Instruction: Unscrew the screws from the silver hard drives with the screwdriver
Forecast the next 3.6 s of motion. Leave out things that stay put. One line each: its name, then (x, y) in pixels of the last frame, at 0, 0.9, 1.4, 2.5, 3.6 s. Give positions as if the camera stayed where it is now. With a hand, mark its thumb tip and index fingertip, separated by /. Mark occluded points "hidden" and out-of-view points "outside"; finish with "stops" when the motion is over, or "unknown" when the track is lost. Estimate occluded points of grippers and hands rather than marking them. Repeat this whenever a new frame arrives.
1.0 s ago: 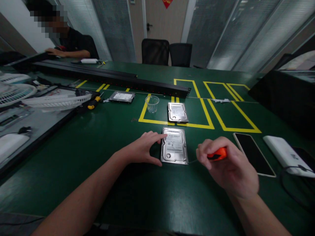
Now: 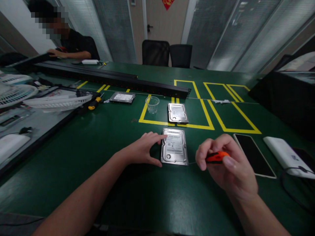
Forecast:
right hand: (224, 156)/(217, 153) (226, 154)/(216, 152) (234, 149)/(212, 150) (224, 155)/(217, 153) (222, 156)/(219, 153)

